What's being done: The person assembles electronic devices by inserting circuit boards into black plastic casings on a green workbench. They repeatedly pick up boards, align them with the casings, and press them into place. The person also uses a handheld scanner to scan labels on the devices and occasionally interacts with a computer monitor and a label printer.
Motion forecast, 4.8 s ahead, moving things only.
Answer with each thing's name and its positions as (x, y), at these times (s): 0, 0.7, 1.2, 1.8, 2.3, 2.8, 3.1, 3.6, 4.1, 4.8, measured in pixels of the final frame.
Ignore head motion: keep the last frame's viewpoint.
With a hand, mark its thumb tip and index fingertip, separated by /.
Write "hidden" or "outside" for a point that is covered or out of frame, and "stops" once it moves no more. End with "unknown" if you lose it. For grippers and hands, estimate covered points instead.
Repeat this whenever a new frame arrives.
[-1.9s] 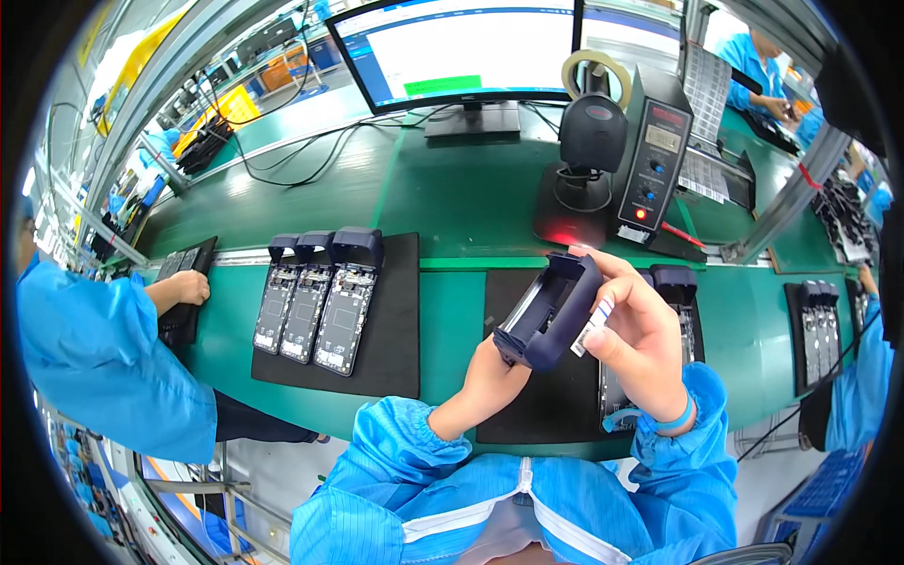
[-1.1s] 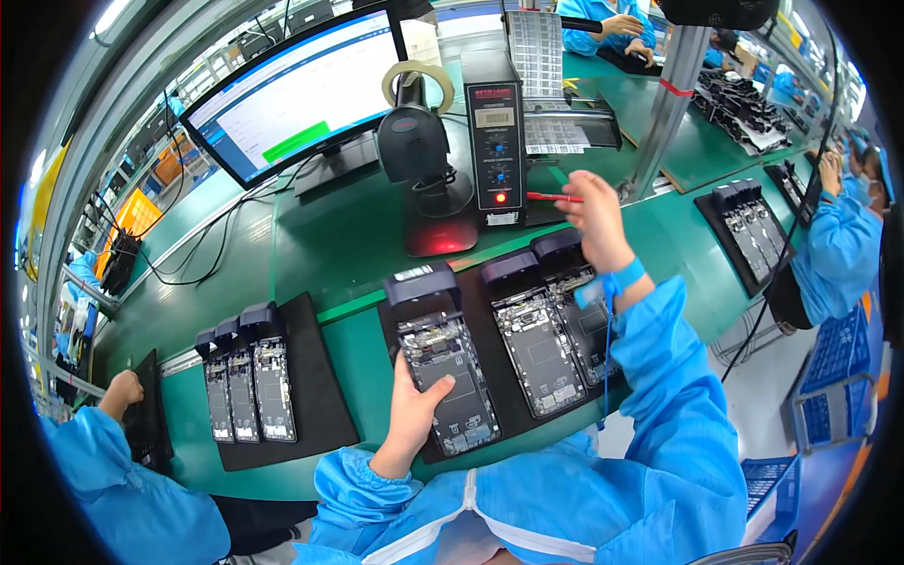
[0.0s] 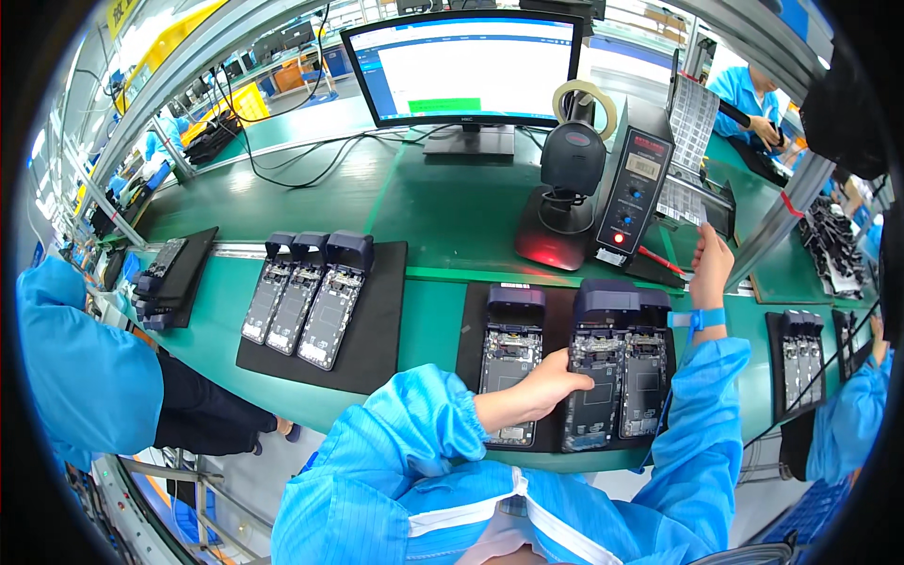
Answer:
dark handheld device casing with circuit board: (596, 367) (487, 199) (595, 323) (600, 331) (582, 366) (575, 364) (585, 368) stops
dark handheld device casing with circuit board: (644, 367) (644, 367) (644, 367) (644, 367) (643, 342) (649, 337) (632, 333) (502, 360) (459, 363) (471, 219)
small white barcode label: (699, 219) (665, 273) (643, 345) (622, 343) (596, 286) (581, 284) (584, 285) stops
small white barcode label: hidden hidden hidden hidden hidden hidden hidden hidden (655, 226) (663, 251)
left hand: (596, 383)/(602, 357) (489, 203)/(502, 197) (584, 365)/(590, 314) (579, 366)/(586, 335) (581, 378)/(581, 349) (573, 377)/(543, 318) (569, 382)/(564, 317) (508, 377)/(520, 353) (466, 388)/(476, 359) (491, 225)/(502, 218)
right hand: (706, 224)/(696, 229) (673, 239)/(662, 263) (629, 364)/(648, 326) (604, 350)/(645, 330) (617, 389)/(646, 351) (632, 386)/(673, 340) (616, 394)/(660, 340) (696, 232)/(693, 234) (671, 217)/(662, 233) (677, 224)/(668, 242)

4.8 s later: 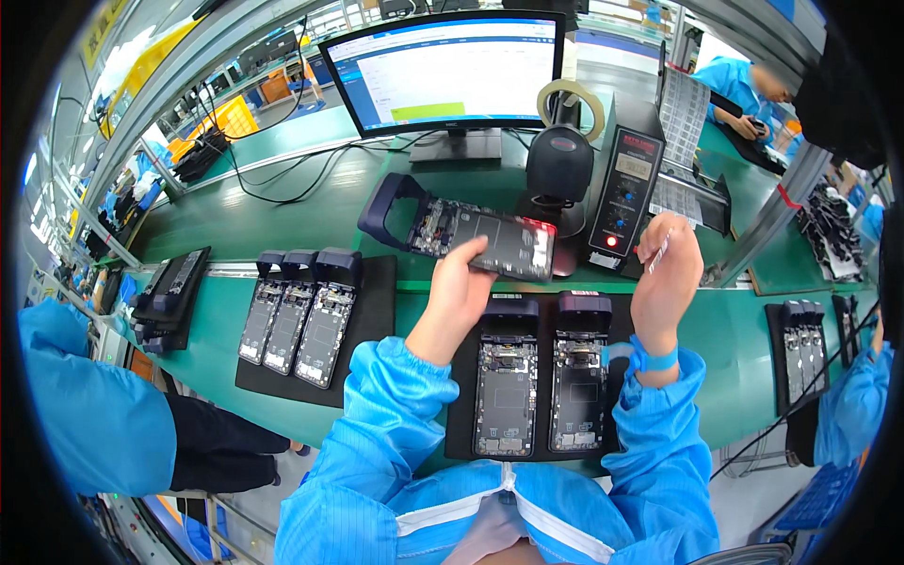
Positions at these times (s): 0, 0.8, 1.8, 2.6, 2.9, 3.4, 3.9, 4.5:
dark handheld device casing with circuit board: (506, 379) (506, 379) (506, 379) (506, 379) (506, 379) (580, 362) (801, 289) hidden
dark handheld device casing with circuit board: (579, 374) (579, 374) (579, 374) (579, 374) (579, 374) (642, 376) (810, 330) hidden
dark handheld device casing with circuit board: (459, 230) (515, 350) (616, 343) (633, 379) (629, 383) (669, 396) (815, 371) hidden
black foam tray: (544, 376) (544, 376) (544, 376) (544, 376) (544, 376) (649, 379) (814, 338) (771, 244)
small white barcode label: (506, 295) (506, 295) (506, 295) (506, 295) (506, 295) (609, 279) hidden hidden
small white barcode label: (585, 294) (585, 294) (585, 294) (585, 294) (585, 294) (658, 299) hidden hidden
small white barcode label: (658, 254) (565, 376) (615, 261) (640, 307) (637, 310) (693, 321) hidden hidden
left hand: (480, 236)/(490, 228) (503, 368)/(502, 311) (497, 405)/(484, 347) (488, 440)/(476, 388) (457, 427)/(443, 378) (532, 409)/(535, 351) (769, 270)/(778, 270) (710, 360)/(716, 347)
right hand: (670, 229)/(662, 248) (543, 401)/(561, 356) (637, 357)/(654, 313) (643, 382)/(670, 342) (653, 393)/(693, 355) (710, 402)/(712, 387) (831, 394)/(834, 385) (796, 269)/(796, 271)

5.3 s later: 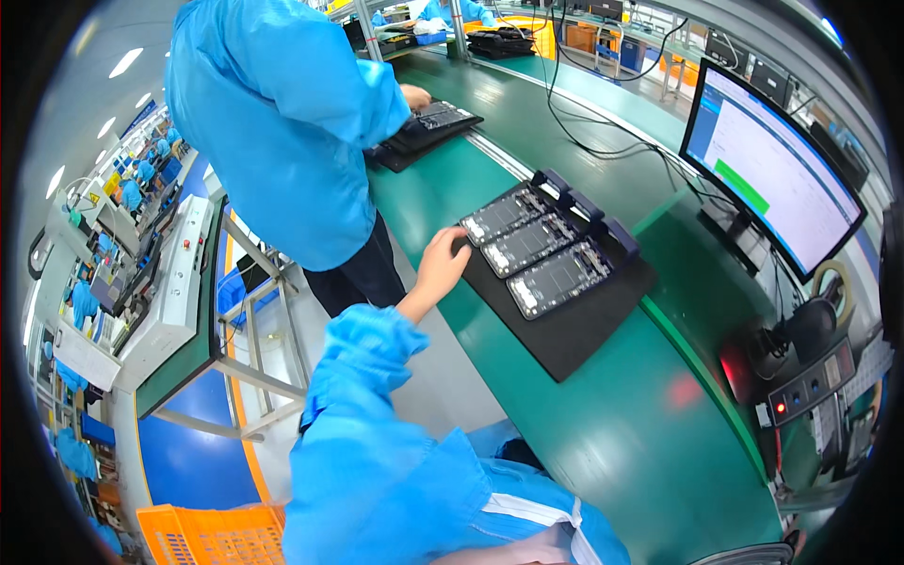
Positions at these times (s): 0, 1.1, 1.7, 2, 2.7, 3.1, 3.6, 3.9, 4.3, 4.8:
black foam tray: (558, 280) (552, 285) (548, 292) (565, 344) (623, 432) stops
dark handheld device casing with circuit board: (508, 212) (512, 223) (510, 227) (534, 274) (602, 380) stops
dark handheld device casing with circuit board: (537, 240) (536, 254) (534, 258) (558, 311) (638, 418) stops
dark handheld device casing with circuit board: (568, 273) (565, 286) (561, 291) (587, 349) (662, 458) stops
red pen: (761, 411) (761, 411) (761, 411) (761, 411) (761, 411) (753, 410) (792, 479) (819, 454) (813, 450) (811, 446)
left hand: (467, 249)/(464, 233) (484, 223)/(481, 220) (486, 226)/(486, 220) (502, 268)/(501, 260) (543, 402)/(566, 373) (538, 402)/(565, 374) (547, 390)/(572, 365) (574, 363)/(600, 333) (581, 337)/(599, 316) (586, 335)/(598, 314)

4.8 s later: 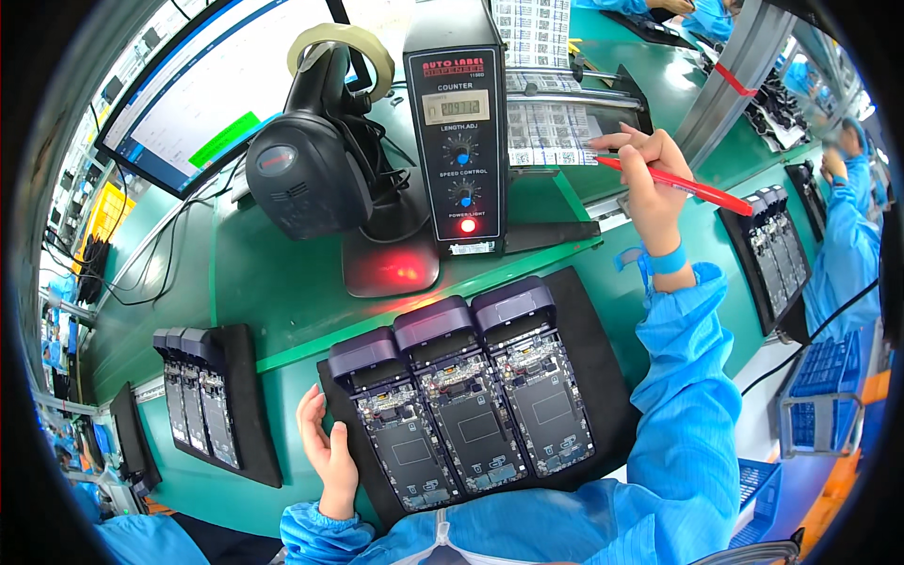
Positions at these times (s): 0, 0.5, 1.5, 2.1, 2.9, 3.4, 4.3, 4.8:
dark handheld device casing with circuit board: (394, 421) (394, 421) (394, 421) (394, 421) (402, 429) (376, 466) (263, 307) (229, 376)
red pen: (675, 184) (670, 178) (631, 154) (607, 281) (540, 208) (542, 246) stops
small white barcode label: hidden hidden hidden hidden hidden hidden (485, 241) (422, 361)
left hand: (339, 423)/(320, 394) (340, 426)/(323, 395) (341, 424)/(325, 395) (346, 435)/(324, 405) (415, 472)/(406, 428) (398, 495)/(394, 447) (283, 292)/(293, 276) (276, 359)/(269, 328)
right hand: (625, 142)/(638, 166) (618, 140)/(635, 164) (574, 133)/(591, 154) (591, 236)/(604, 239) (573, 195)/(566, 181) (622, 143)/(597, 156) (470, 203)/(480, 244) (402, 409)/(409, 370)

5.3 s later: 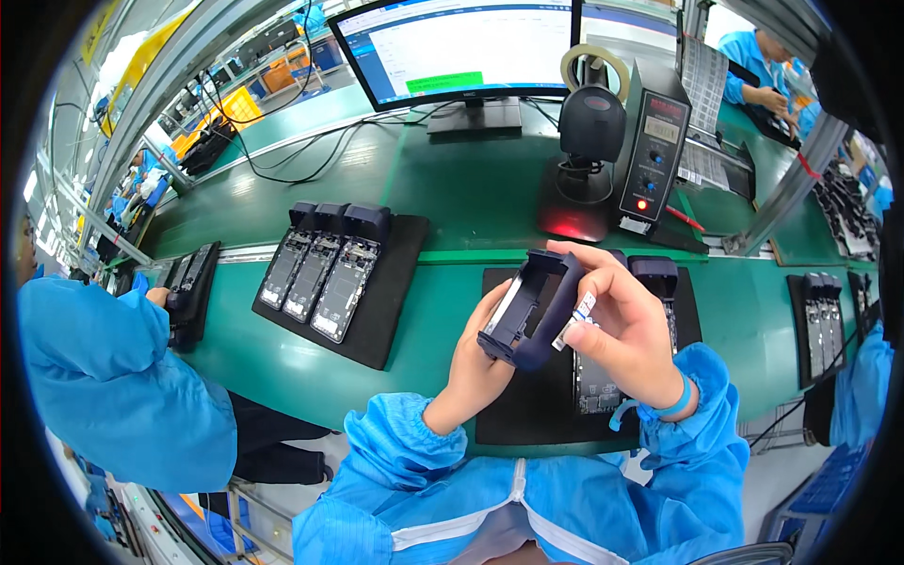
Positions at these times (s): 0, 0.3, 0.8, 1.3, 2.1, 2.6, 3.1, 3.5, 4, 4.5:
dark handheld device casing with circuit board: (531, 308) (525, 315) (517, 349) (522, 334) stops
dark handheld device casing with circuit board: (596, 379) (596, 379) (596, 379) (596, 379) (553, 240) (524, 216) (621, 318) (613, 329) (591, 356) (594, 339)
dark handheld device casing with circuit board: (658, 299) (658, 299) (658, 299) (658, 299) (658, 299) (658, 299) (658, 299) (658, 299) (657, 321) (658, 334)
small white barcode label: (575, 321) (556, 328) (523, 256) (521, 263) stops
small white barcode label: hidden hidden hidden hidden (620, 200) (666, 233) (655, 328) (642, 333) (592, 267) (594, 268)
left hand: (524, 335)/(518, 290) (526, 339)/(512, 290) (516, 366)/(494, 303) (583, 385)/(569, 314) (539, 255)/(548, 236) (531, 235)/(531, 217) (591, 352)/(595, 311) (594, 356)/(597, 322) (590, 365)/(580, 326) (589, 389)/(605, 337)
right hand: (561, 339)/(581, 308) (539, 349)/(569, 301) (700, 209)/(700, 211) (697, 179)/(691, 187) (638, 188)/(634, 203) (667, 238)/(672, 224) (643, 342)/(659, 316) (625, 352)/(653, 304) (633, 369)/(667, 319) (684, 228)/(689, 223)

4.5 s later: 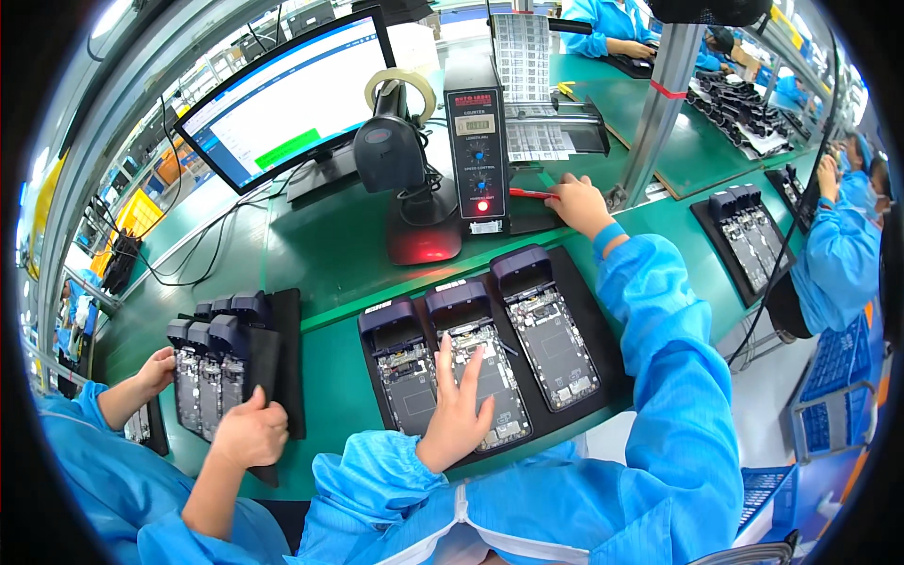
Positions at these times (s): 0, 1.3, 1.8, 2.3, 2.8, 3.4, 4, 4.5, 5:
red pen: (535, 194) (610, 132) (605, 133) (559, 218) (540, 203) (529, 195) (529, 195) (529, 195) hidden
left hand: (489, 400)/(480, 349) (512, 423)/(522, 380) (512, 423)/(522, 380) (514, 420)/(522, 379) (514, 419)/(521, 379) (439, 401)/(442, 381) (457, 404)/(433, 346) (456, 402)/(438, 353) unknown
right hand: (551, 204)/(556, 197) (580, 140)/(581, 145) (578, 145)/(578, 149) (581, 207)/(582, 203) (568, 202)/(566, 201) (516, 353)/(514, 347) (452, 362)/(459, 358) stops

